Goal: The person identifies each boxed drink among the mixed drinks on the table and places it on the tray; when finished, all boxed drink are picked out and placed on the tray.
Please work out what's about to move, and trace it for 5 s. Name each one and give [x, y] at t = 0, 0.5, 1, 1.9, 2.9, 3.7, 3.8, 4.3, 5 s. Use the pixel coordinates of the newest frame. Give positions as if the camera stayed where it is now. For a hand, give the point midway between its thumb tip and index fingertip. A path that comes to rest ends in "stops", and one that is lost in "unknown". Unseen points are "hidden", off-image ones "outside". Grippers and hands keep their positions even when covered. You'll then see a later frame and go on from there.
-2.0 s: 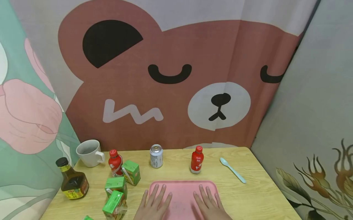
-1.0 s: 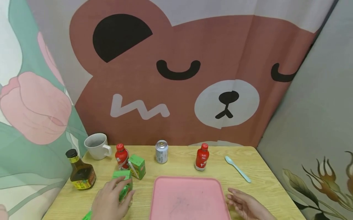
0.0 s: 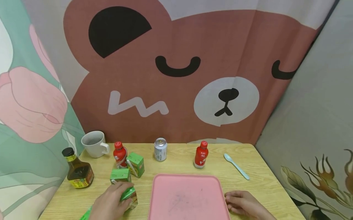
green and red juice box: [129, 199] [132, 198] [159, 184] [167, 178] stops
green and yellow juice box: [120, 176] [120, 176] [120, 176] [120, 176] [120, 176] [120, 176] [121, 177] [125, 183] [130, 189]
left hand: [135, 196] [139, 193] [164, 181] [171, 177] [172, 177] [151, 171] [143, 171] [127, 176] [132, 181]

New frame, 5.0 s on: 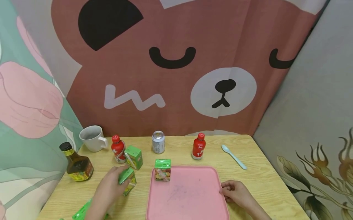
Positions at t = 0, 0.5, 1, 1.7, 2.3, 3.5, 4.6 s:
green and yellow juice box: [127, 181] [134, 181] [134, 180] [160, 187] [185, 165] [186, 171] [186, 171]
left hand: [130, 174] [140, 176] [139, 178] [166, 186] [190, 167] [193, 170] [139, 154]

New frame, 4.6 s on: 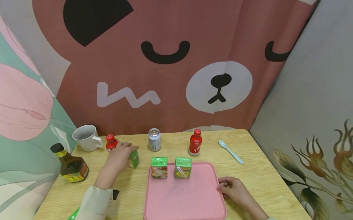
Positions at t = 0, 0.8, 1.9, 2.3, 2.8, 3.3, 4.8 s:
green and yellow juice box: [133, 158] [132, 167] [131, 166] [126, 165] [157, 163] [204, 160] [207, 168]
left hand: [135, 153] [134, 159] [133, 164] [130, 162] [162, 158] [210, 158] [214, 166]

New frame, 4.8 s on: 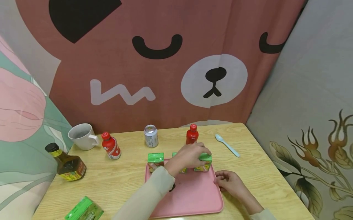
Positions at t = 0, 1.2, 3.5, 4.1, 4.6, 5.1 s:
green and yellow juice box: outside outside [35, 215] [125, 178] [153, 179] [156, 186]
left hand: [210, 160] [174, 159] [36, 204] [125, 178] [157, 179] [160, 186]

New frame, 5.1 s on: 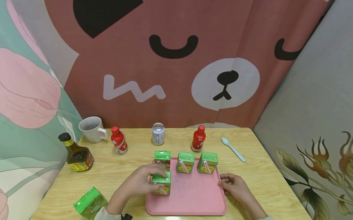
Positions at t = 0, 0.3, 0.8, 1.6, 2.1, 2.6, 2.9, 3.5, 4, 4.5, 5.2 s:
green juice box: [90, 203] [90, 203] [90, 203] [90, 203] [90, 203] [90, 203] [89, 202] [90, 202] [90, 202] [97, 194] [136, 168]
left hand: [166, 183] [166, 184] [166, 185] [144, 178] [102, 192] [98, 197] [98, 197] [99, 197] [99, 198] [105, 191] [141, 174]

